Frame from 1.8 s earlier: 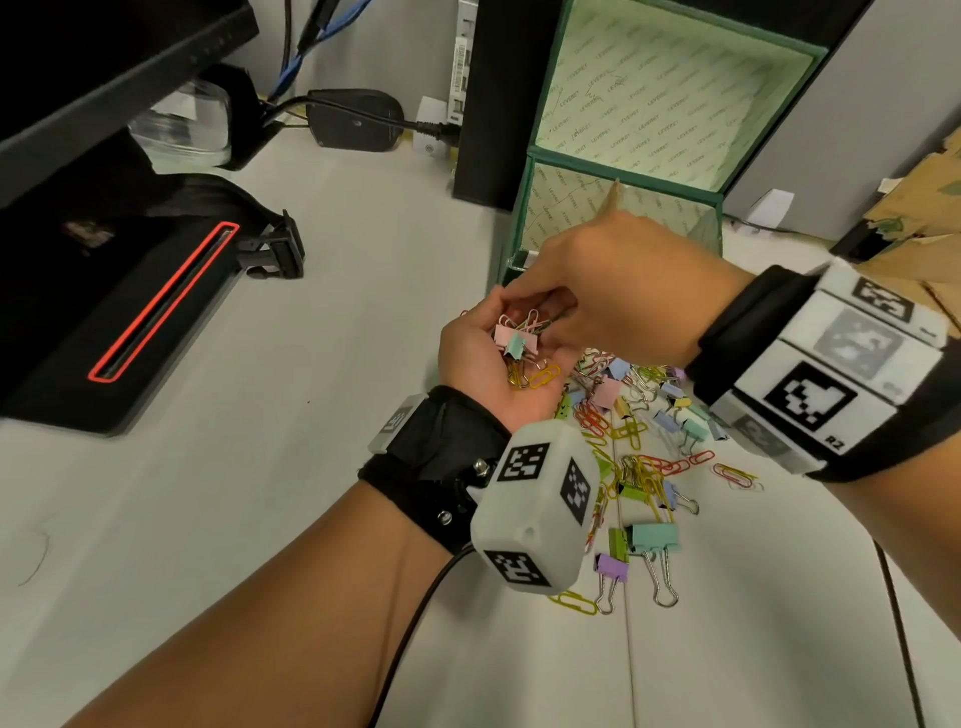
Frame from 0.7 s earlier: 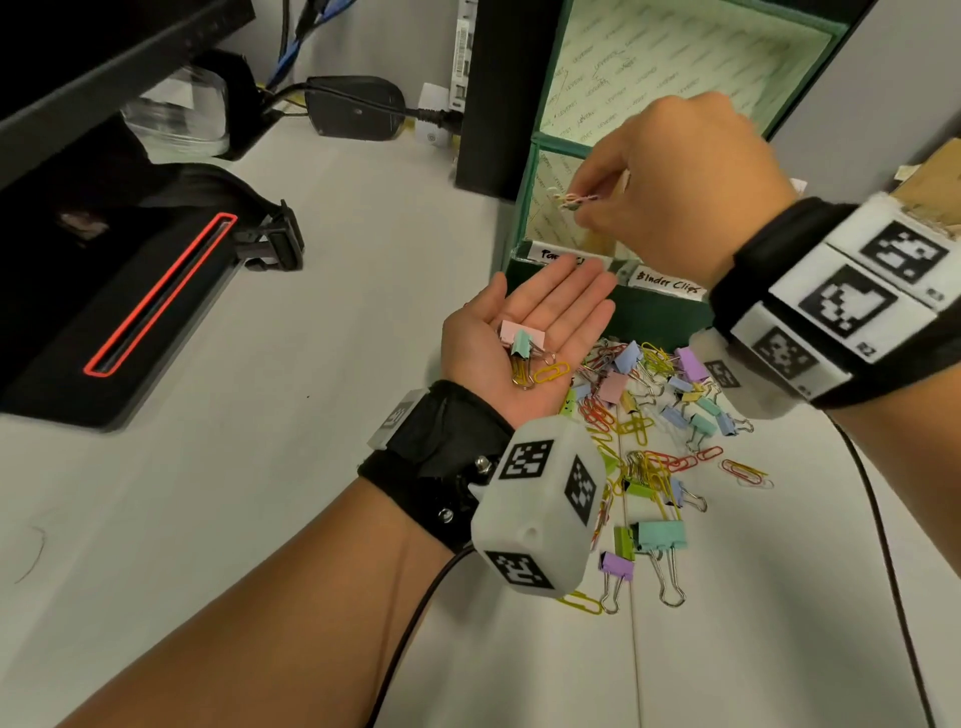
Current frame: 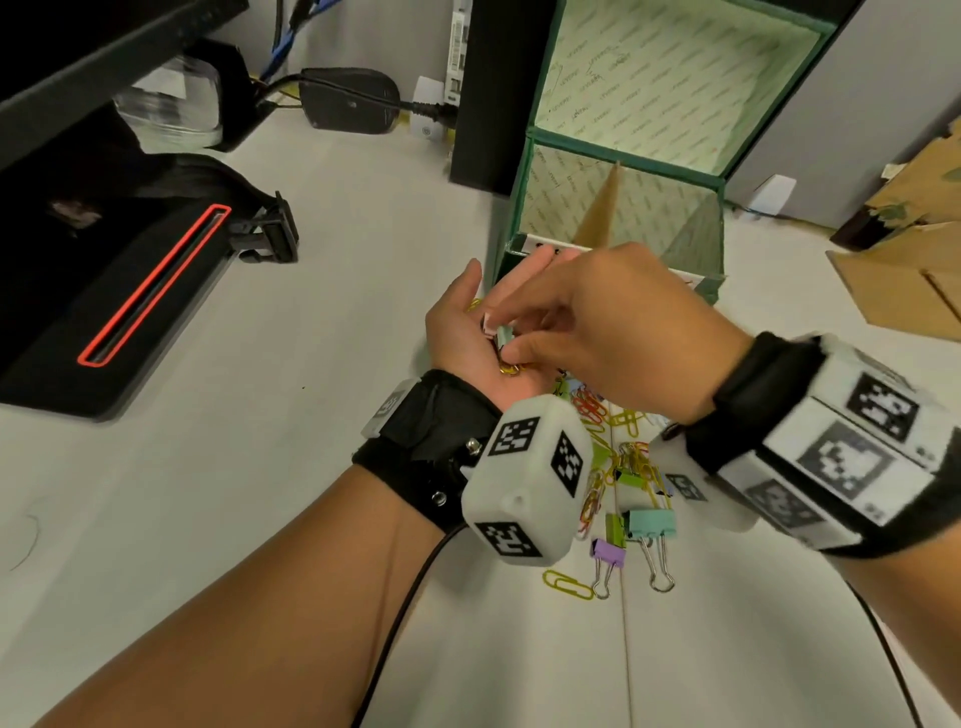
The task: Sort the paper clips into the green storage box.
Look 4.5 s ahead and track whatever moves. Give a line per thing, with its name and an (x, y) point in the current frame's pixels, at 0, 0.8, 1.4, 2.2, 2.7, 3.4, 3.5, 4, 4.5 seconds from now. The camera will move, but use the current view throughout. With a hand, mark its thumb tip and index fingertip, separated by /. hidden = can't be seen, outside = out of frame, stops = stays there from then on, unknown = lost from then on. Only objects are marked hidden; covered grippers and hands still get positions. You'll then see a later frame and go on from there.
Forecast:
pink binder clip: (512, 327) (509, 330) (509, 325) (676, 183) hidden hidden hidden hidden hidden
yellow paper clips: (540, 363) (538, 363) (536, 368) (528, 364) (520, 357) (538, 282) (592, 212) hidden hidden
left hand: (487, 266)/(563, 269) (491, 263)/(578, 264) (487, 264)/(570, 266) (488, 259)/(574, 263) (490, 272)/(561, 257) (481, 260)/(552, 255) (479, 259)/(550, 256) (518, 253)/(562, 252) (545, 293)/(558, 299)
right hand: (497, 351)/(476, 325) (642, 225)/(649, 239) (519, 344)/(470, 314) (680, 186)/(678, 188) (548, 355)/(521, 339) (538, 300)/(532, 295) (585, 229)/(585, 219) (591, 190)/(594, 180) (601, 719)/(597, 705)

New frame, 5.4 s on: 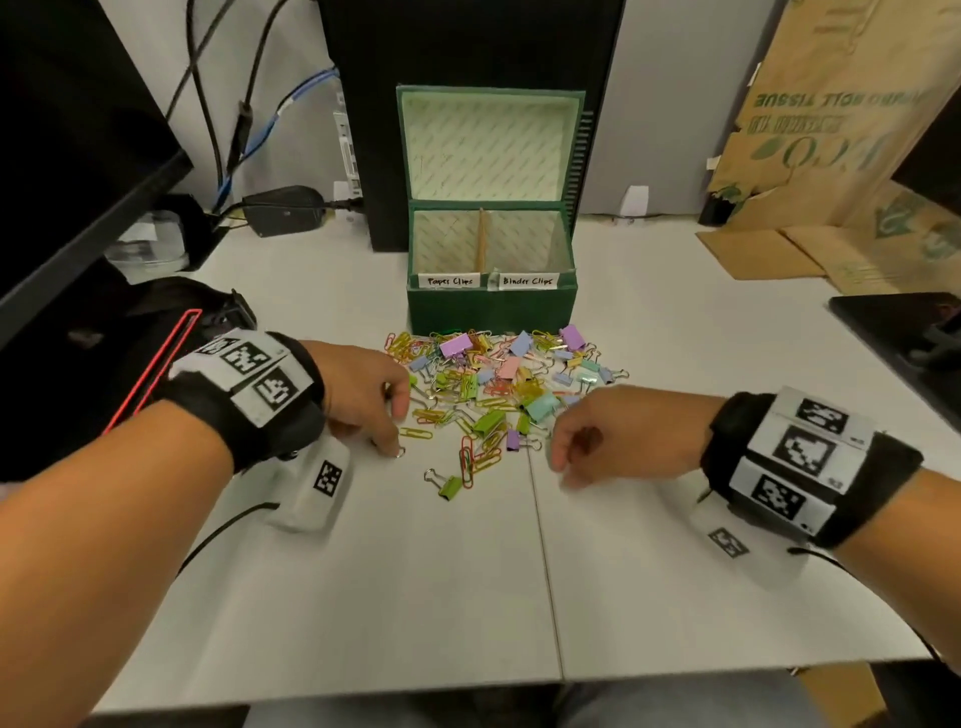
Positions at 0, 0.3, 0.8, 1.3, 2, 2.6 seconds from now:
bunch of colorful paper clips and binder clips: (495, 383) (495, 383) (479, 376) (481, 364) (502, 341) (471, 346)
purple binder clip: hidden hidden hidden hidden (492, 328) (468, 348)
left hand: (399, 456)/(396, 423) (380, 453)/(394, 351) (456, 403)/(448, 353) (474, 381)/(487, 361) (441, 320)/(461, 307) (477, 306)/(511, 286)
right hand: (557, 483)/(551, 475) (599, 448)/(593, 357) (492, 444)/(512, 323) (464, 413)/(485, 341) (509, 361)/(509, 347) (486, 371)/(465, 345)

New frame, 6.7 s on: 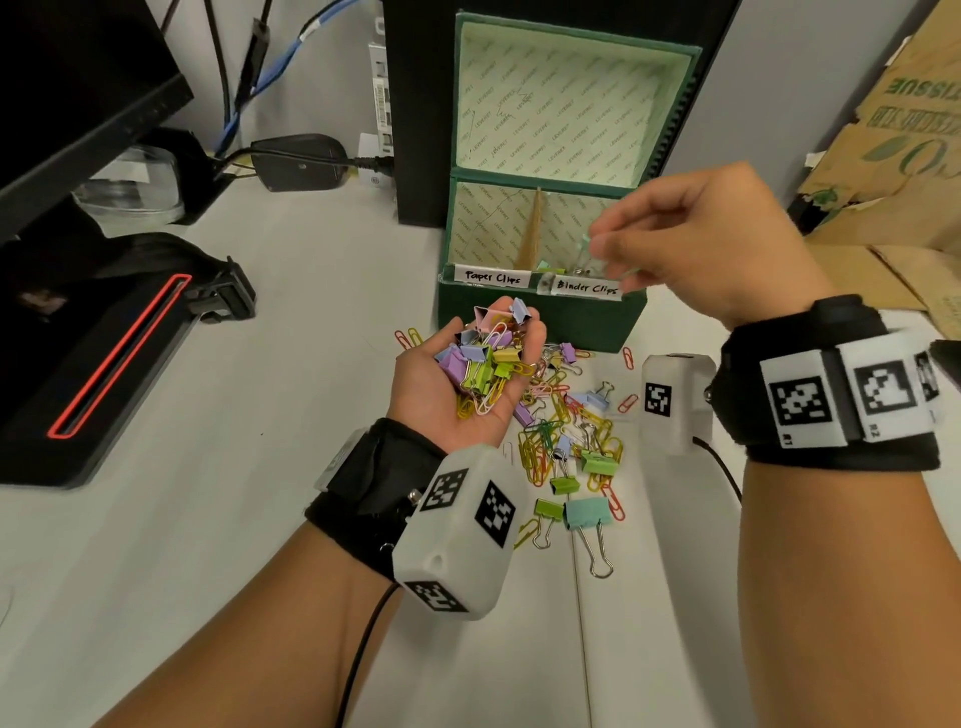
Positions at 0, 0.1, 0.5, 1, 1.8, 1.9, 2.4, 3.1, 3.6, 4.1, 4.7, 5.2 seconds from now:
small teal binder clip: (587, 248) (595, 224) hidden hidden hidden hidden hidden hidden hidden hidden hidden hidden
pink binder clip with tangled purple clip: hidden hidden hidden (488, 315) (496, 321) (497, 321) (494, 309) (551, 242) hidden hidden hidden hidden
small yellow binder clip: hidden hidden hidden (512, 361) (506, 376) (505, 377) (507, 375) (506, 374) (507, 375) (503, 373) (500, 363) (515, 298)
right hand: (590, 242)/(590, 235) (598, 218)/(601, 214) (529, 259)/(535, 276) (530, 300)/(529, 301) (563, 252)/(541, 246) (537, 269)/(506, 262) (495, 309)/(471, 299) (551, 243)/(542, 211) (567, 256)/(561, 238) (506, 382)/(482, 348) (498, 371)/(481, 342) (528, 296)/(503, 291)

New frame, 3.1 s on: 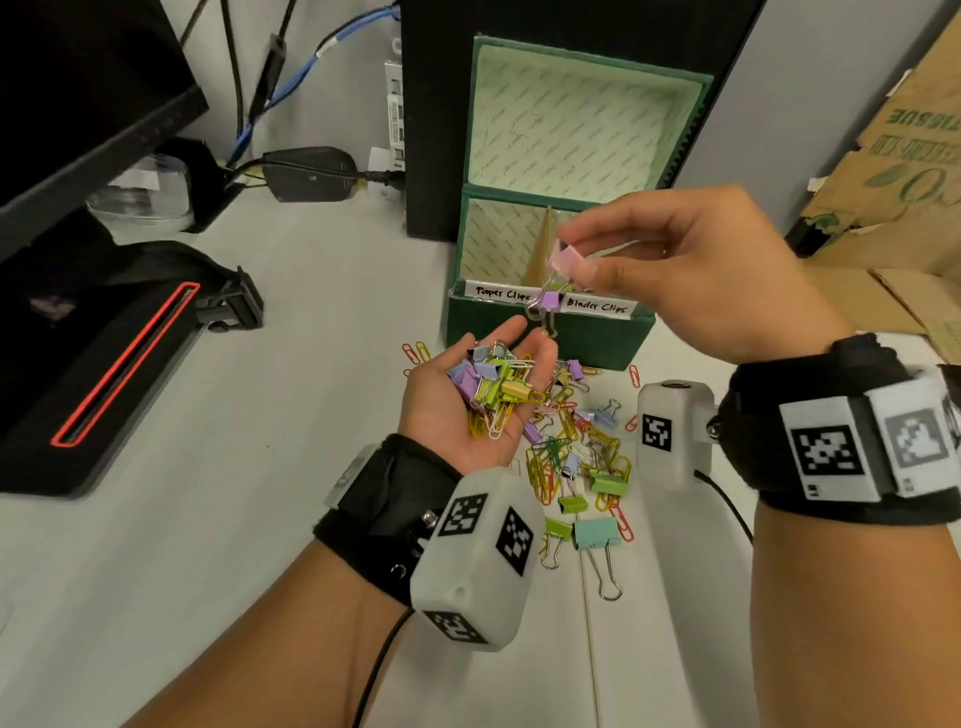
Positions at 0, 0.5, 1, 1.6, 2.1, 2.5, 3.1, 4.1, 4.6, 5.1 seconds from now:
small yellow binder clip: (515, 390) (516, 392) (513, 391) (511, 380) (528, 317) hidden hidden hidden hidden hidden
left hand: (477, 336)/(534, 327) (479, 334)/(538, 329) (484, 339)/(528, 336) (481, 336)/(535, 328) (475, 340)/(531, 325) (480, 339)/(533, 329) (478, 357)/(531, 340) (480, 337)/(533, 328) stops
right hand: (566, 264)/(557, 232) (578, 275)/(572, 257) (517, 400)/(494, 365) (509, 388)/(493, 359) (541, 315)/(516, 309) (589, 259)/(578, 256) (499, 393)/(438, 358) (577, 261)/(579, 248) (501, 386)/(462, 359) (499, 375)/(478, 355)

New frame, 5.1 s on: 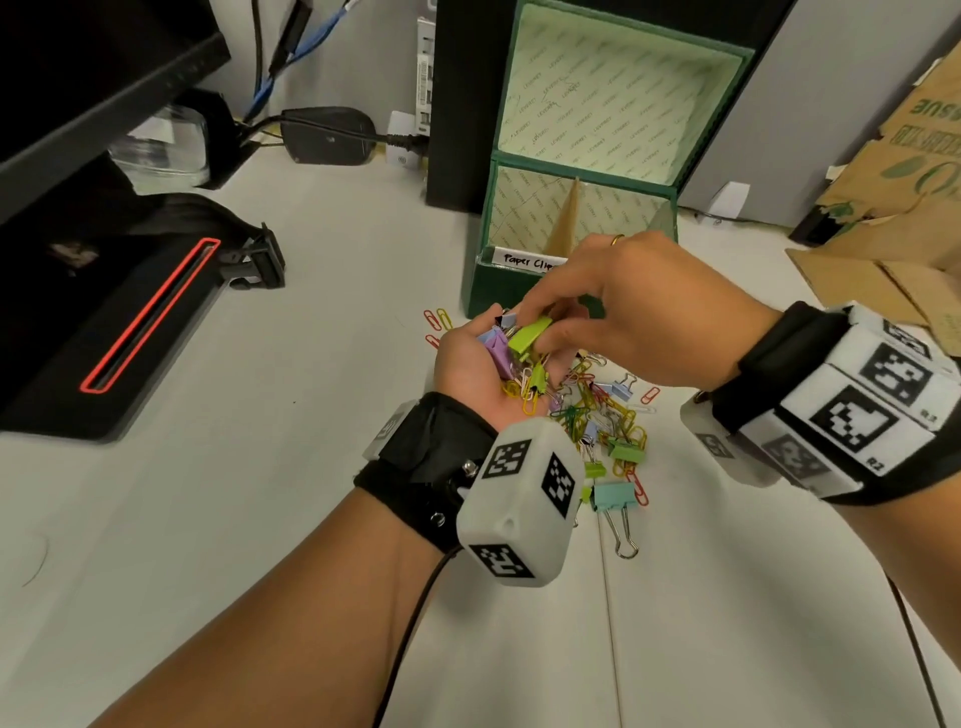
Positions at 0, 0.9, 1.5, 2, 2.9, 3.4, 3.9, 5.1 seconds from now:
purple binder clip: (497, 350) (500, 352) (501, 350) (512, 355) (615, 180) hidden hidden hidden
light blue binder clip: hidden hidden hidden hidden (505, 352) (504, 351) (515, 290) hidden
left hand: (504, 310)/(560, 311) (506, 306)/(563, 297) (508, 310)/(558, 301) (514, 321)/(540, 295) (513, 307)/(570, 303) (509, 308)/(554, 300) (511, 305)/(555, 284) (514, 305)/(551, 287)
right hand: (532, 340)/(510, 320) (576, 237)/(568, 244) (560, 365)/(544, 327) (504, 374)/(477, 331) (638, 191)/(632, 163) (528, 284)/(513, 269) (526, 287)/(505, 253) (495, 311)/(490, 297)

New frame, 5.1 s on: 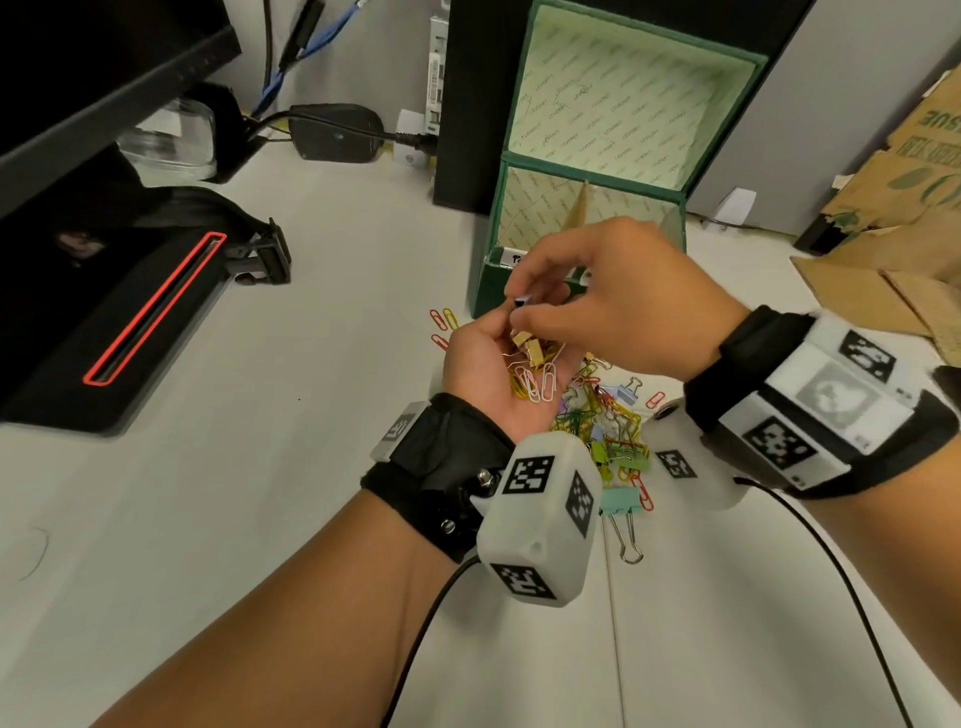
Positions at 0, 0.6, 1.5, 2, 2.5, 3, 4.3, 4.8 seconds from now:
small teal binder clip: hidden (540, 324) (548, 334) (576, 264) hidden hidden hidden hidden
small pink binder clip: hidden hidden hidden (536, 339) (535, 338) (535, 340) (530, 361) (610, 201)
left hand: (522, 306)/(560, 289) (519, 302)/(574, 297) (517, 306)/(573, 296) (520, 303)/(572, 296) (517, 304)/(572, 298) (517, 305)/(564, 299) (515, 310)/(546, 307) (512, 301)/(573, 300)
right hand: (504, 312)/(500, 297) (605, 222)/(609, 233) (533, 311)/(529, 310) (573, 241)/(565, 233) (592, 243)/(591, 253) (529, 312)/(514, 313) (520, 350)/(497, 339) (604, 194)/(601, 184)

